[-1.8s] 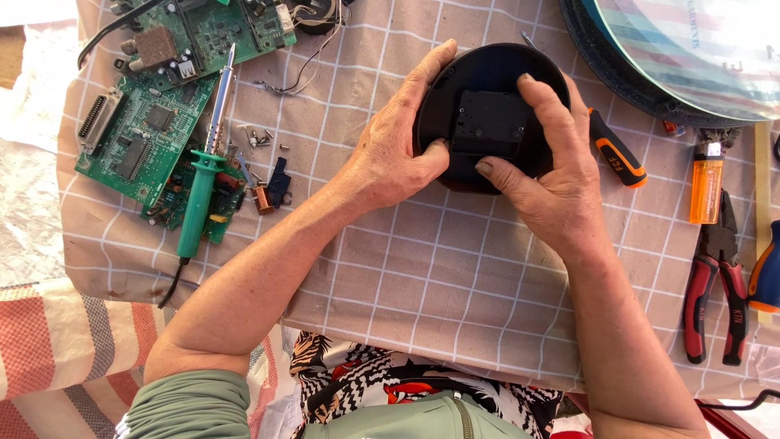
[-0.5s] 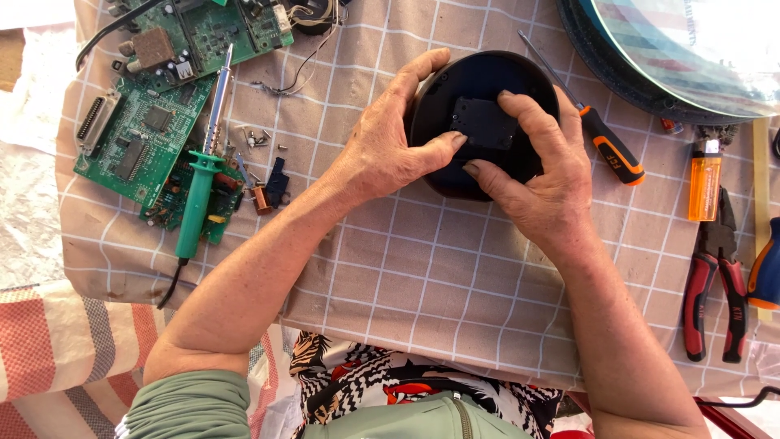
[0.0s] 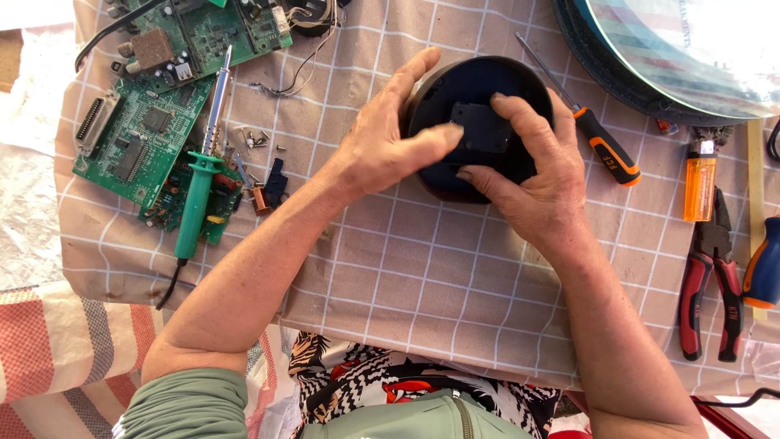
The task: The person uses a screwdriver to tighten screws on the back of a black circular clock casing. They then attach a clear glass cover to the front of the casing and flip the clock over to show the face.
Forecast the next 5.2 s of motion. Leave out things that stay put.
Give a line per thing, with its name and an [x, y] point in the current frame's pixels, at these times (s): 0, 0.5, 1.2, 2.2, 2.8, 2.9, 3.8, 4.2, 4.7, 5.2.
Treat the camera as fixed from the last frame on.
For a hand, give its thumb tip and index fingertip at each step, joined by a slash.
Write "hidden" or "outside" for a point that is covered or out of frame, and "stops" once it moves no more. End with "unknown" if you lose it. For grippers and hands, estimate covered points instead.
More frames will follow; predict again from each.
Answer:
left hand: [451, 134]/[435, 52] [449, 134]/[442, 107] [446, 122]/[435, 100] stops
right hand: [461, 171]/[498, 104] [454, 174]/[487, 114] [492, 144]/[498, 127] [465, 154]/[460, 139] [463, 146]/[462, 141] [464, 150]/[471, 135] [480, 139]/[500, 141] [490, 135]/[495, 130] [460, 146]/[463, 129] [461, 143]/[465, 136]

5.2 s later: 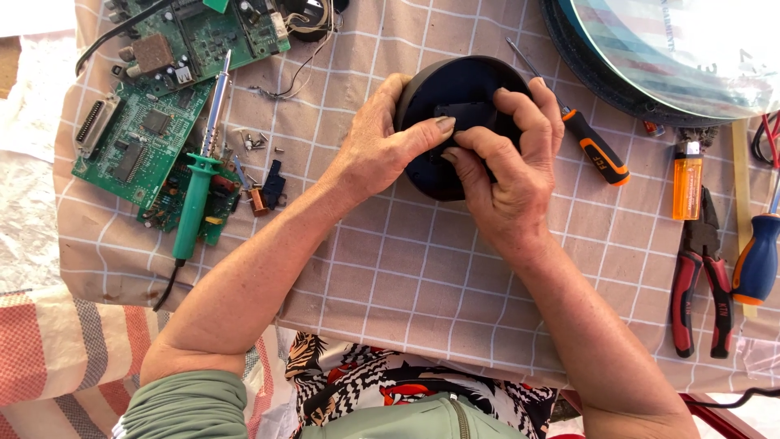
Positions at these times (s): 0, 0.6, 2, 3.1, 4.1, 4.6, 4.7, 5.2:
black and orange screwdriver: [579, 127] [579, 127] [579, 127] [571, 124] [630, 90] [624, 76] [636, 75] [700, 74]
right hand: [455, 144]/[460, 137] [484, 136]/[489, 128] [457, 152]/[457, 134] [572, 151]/[573, 105] [609, 138]/[645, 71] [598, 148]/[629, 69] [601, 129]/[635, 71] [734, 117]/[737, 74]

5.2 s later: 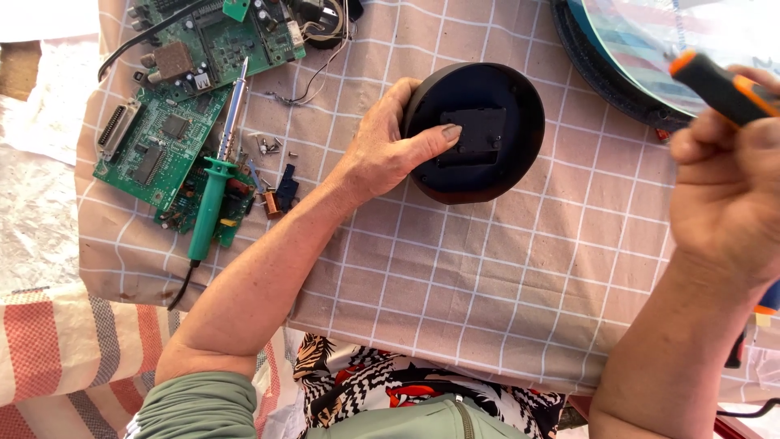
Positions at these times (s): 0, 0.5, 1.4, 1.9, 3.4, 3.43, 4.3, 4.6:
small round black clock: [474, 133] [472, 133] [462, 120] [479, 142] [511, 148] [513, 147] [487, 124] [457, 111]
black and orange screwdriver: [713, 83] [678, 142] [552, 279] stops
left hand: [453, 132]/[445, 104] [452, 133]/[440, 107] [434, 119]/[433, 96] [451, 142]/[454, 107] [456, 158]/[444, 74] [452, 151]/[444, 79] [427, 118]/[444, 73] [402, 93]/[413, 48]
right hand: [747, 125]/[750, 82] outside/[735, 134] [558, 135]/[590, 94] [511, 169]/[553, 89] [503, 161]/[573, 153] [505, 161]/[576, 152] [488, 156]/[532, 134] [549, 134]/[561, 102]

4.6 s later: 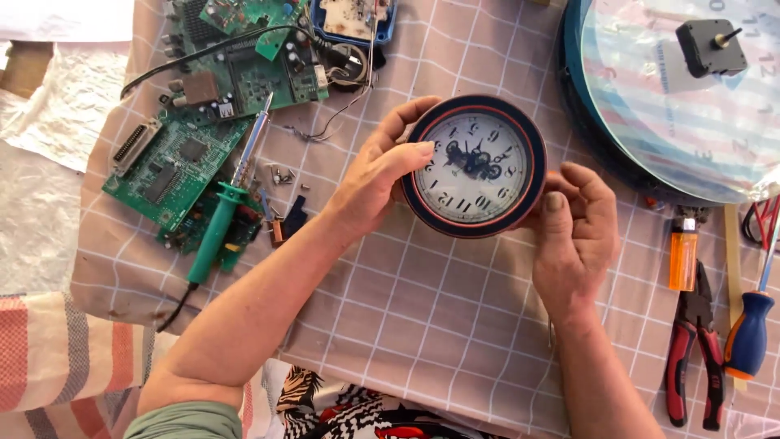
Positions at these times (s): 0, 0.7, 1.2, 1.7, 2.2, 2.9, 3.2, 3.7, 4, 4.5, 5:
small round black clock: [474, 166] [480, 187] [479, 192] [479, 196] [482, 197] [486, 194] [484, 193] [476, 197] [476, 200] stops
black and orange screwdriver: [551, 332] [551, 332] [551, 332] [551, 332] [551, 332] [551, 332] [551, 332] [551, 332] [553, 224] [650, 248] [600, 240]
left hand: [425, 145]/[437, 102] [451, 161]/[455, 118] [462, 155]/[456, 141] [465, 153]/[461, 149] [472, 166]/[468, 143] [464, 162]/[464, 142] [462, 157]/[462, 142] [463, 170]/[464, 152] [459, 166]/[462, 131] [461, 162]/[469, 140] [455, 159]/[465, 137]
right hand: [558, 196]/[570, 168] [516, 215]/[541, 156] [511, 221]/[542, 160] [503, 226]/[534, 161] [507, 223]/[536, 161] [508, 217]/[534, 161] [509, 215]/[532, 162] [586, 190]/[601, 181] [538, 229]/[553, 184] [664, 237]/[704, 154] [597, 200]/[612, 161]

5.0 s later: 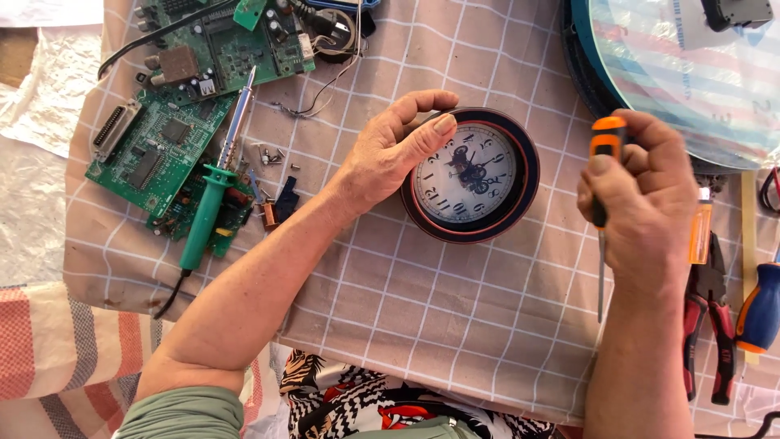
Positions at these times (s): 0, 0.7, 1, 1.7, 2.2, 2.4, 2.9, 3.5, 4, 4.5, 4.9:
small round black clock: [469, 174] [473, 178] [471, 178] [475, 167] [484, 171] [487, 168] [484, 173] [485, 178] [488, 177] [526, 161] [477, 170]
black and orange screwdriver: [601, 205] [589, 209] [594, 193] [569, 148] stops
left hand: [447, 125]/[457, 103] [454, 132]/[462, 108] [454, 133]/[462, 108] [438, 120]/[451, 94] [455, 134]/[457, 103] [456, 134]/[459, 104] [456, 137]/[459, 130] [454, 143]/[462, 131] [454, 149]/[463, 127] [443, 131]/[444, 91] [406, 87]/[463, 118]
right hand: [599, 164]/[616, 121] [596, 170]/[620, 115] [576, 167]/[596, 123] [520, 208]/[520, 134] [504, 201]/[519, 152] [507, 202]/[527, 151] [507, 211]/[528, 156] [510, 226]/[528, 157] [501, 224]/[536, 161] [520, 215]/[590, 170] [487, 204]/[508, 184]

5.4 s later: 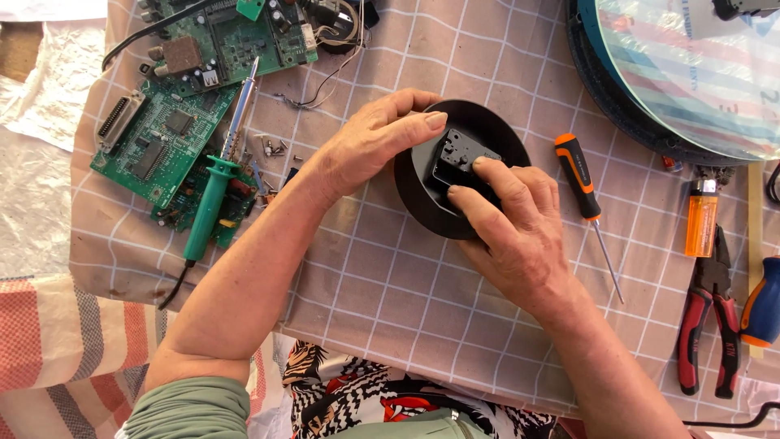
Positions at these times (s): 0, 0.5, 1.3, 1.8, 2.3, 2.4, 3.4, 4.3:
black and orange screwdriver: [589, 204] [589, 204] [589, 204] [580, 181] [690, 165] [680, 161] [654, 160] [637, 177]
left hand: [437, 118]/[451, 115] [441, 136]/[449, 102] [446, 146]/[452, 98] stops
right hand: [449, 214]/[458, 191] [437, 222]/[451, 189] [484, 192]/[497, 161] [565, 185]/[575, 156] [765, 140]/[731, 143] [757, 141]/[715, 143] [725, 152]/[695, 149] [740, 176]/[739, 141]

